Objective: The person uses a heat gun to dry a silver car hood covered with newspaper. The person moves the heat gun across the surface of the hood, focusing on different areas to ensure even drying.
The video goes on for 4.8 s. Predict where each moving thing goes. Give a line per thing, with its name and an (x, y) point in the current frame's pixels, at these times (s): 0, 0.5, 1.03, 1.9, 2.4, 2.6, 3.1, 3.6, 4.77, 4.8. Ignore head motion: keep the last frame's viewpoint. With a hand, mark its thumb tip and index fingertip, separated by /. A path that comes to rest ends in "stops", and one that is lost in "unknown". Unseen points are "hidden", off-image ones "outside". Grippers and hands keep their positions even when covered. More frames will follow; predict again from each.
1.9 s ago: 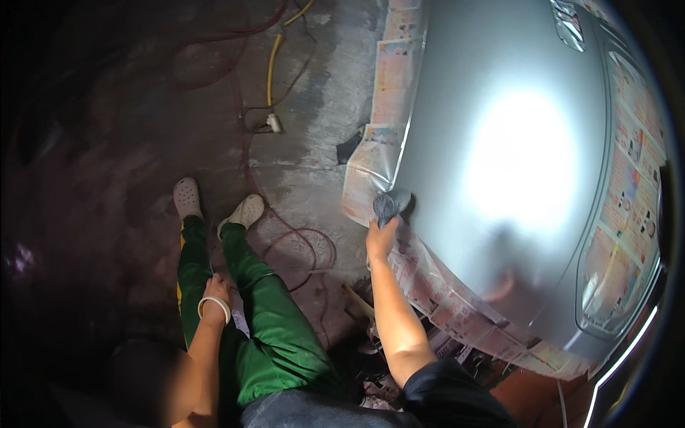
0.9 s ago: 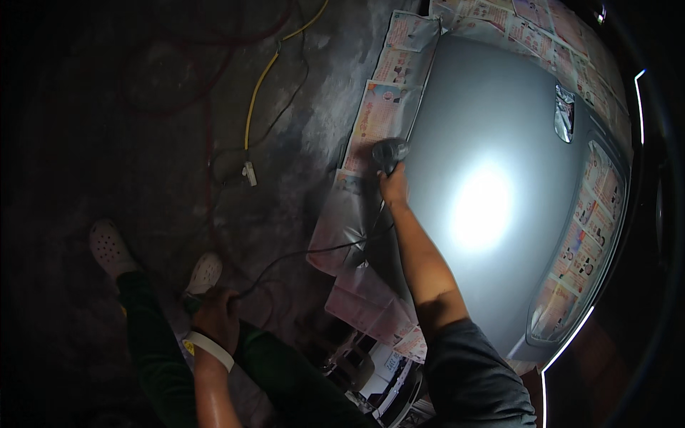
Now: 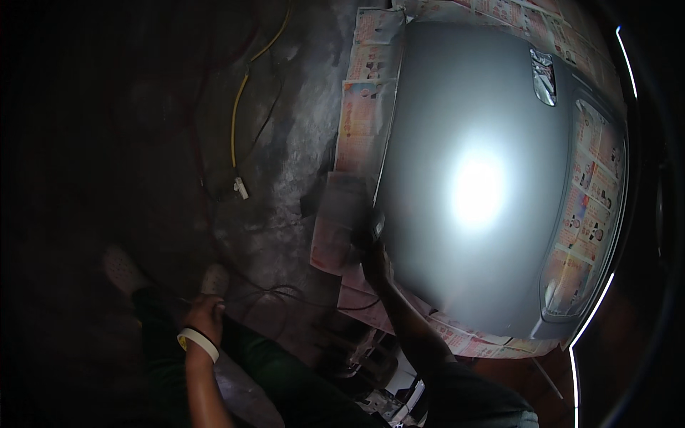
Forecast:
dark gray heat gun: (368, 229) (387, 295) (443, 320) (484, 302) (479, 345) (470, 365) (486, 358) (468, 362) stops
black heat gun power cord: (294, 297) (327, 359) (335, 379) (340, 324) (341, 327) (338, 334) (339, 307) (297, 335) hidden hidden
left hand: (220, 308)/(219, 302) (248, 356)/(247, 350) (255, 374)/(255, 357) (304, 329)/(285, 314) (328, 304)/(305, 287) (331, 299)/(307, 280) (318, 305)/(304, 292) (275, 326)/(262, 313) (331, 353)/(324, 344) (333, 353)/(326, 345)
right hand: (364, 252)/(376, 241) (380, 315)/(393, 303) (431, 338)/(438, 331) (474, 326)/(473, 316) (471, 362)/(469, 356) (462, 377)/(461, 374) (480, 370)/(480, 366) (464, 384)/(461, 373) stops

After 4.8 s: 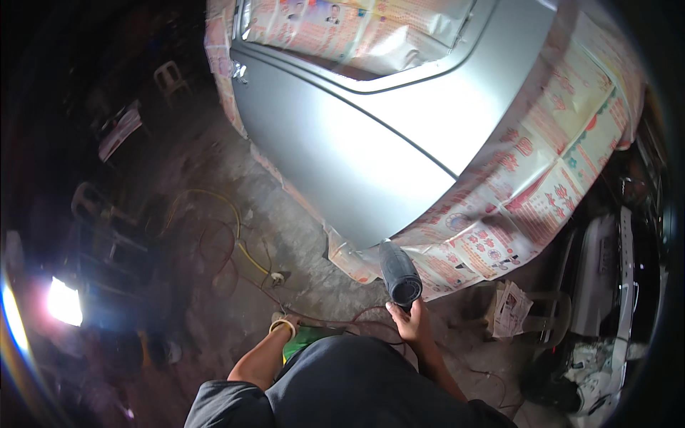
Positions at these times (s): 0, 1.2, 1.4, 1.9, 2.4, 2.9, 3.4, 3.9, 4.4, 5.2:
dark gray heat gun: (400, 275) (567, 96) (581, 35) hidden hidden hidden hidden outside outside outside
black heat gun power cord: hidden (406, 252) (418, 235) (404, 170) (377, 115) (406, 92) (383, 73) (302, 47) (249, 43) (228, 32)
left hand: (299, 327)/(298, 324) (283, 271)/(284, 266) (282, 273)/(284, 265) (262, 252)/(263, 242) (238, 218)/(238, 211) (235, 193)/(233, 187) (221, 156)/(220, 161) (182, 132)/(183, 140) (160, 137)/(162, 136) (159, 116)/(159, 119)
right hand: (391, 304)/(401, 292) (536, 120)/(539, 126) (555, 49)/(559, 61) unknown

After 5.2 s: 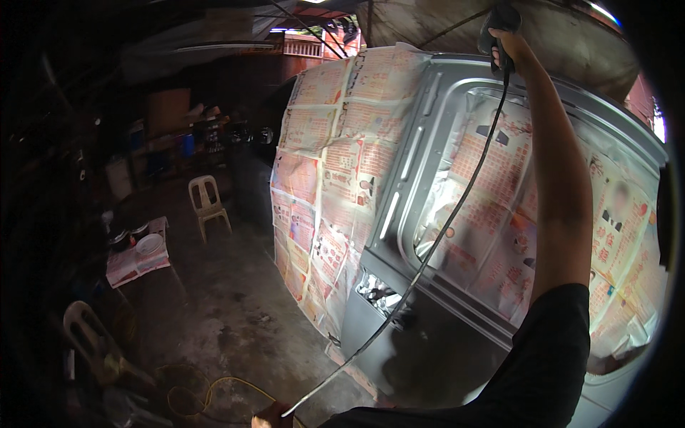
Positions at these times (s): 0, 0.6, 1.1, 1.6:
dark gray heat gun: (500, 28) (443, 44) (394, 150) (359, 252)
black heat gun power cord: (428, 257) (411, 262) (445, 344) (403, 401)
left hand: (287, 410)/(285, 410) (281, 408)/(278, 408) outside outside
right hand: (487, 29)/(491, 40) (435, 48)/(443, 58) (396, 164)/(407, 165) (362, 270)/(371, 269)

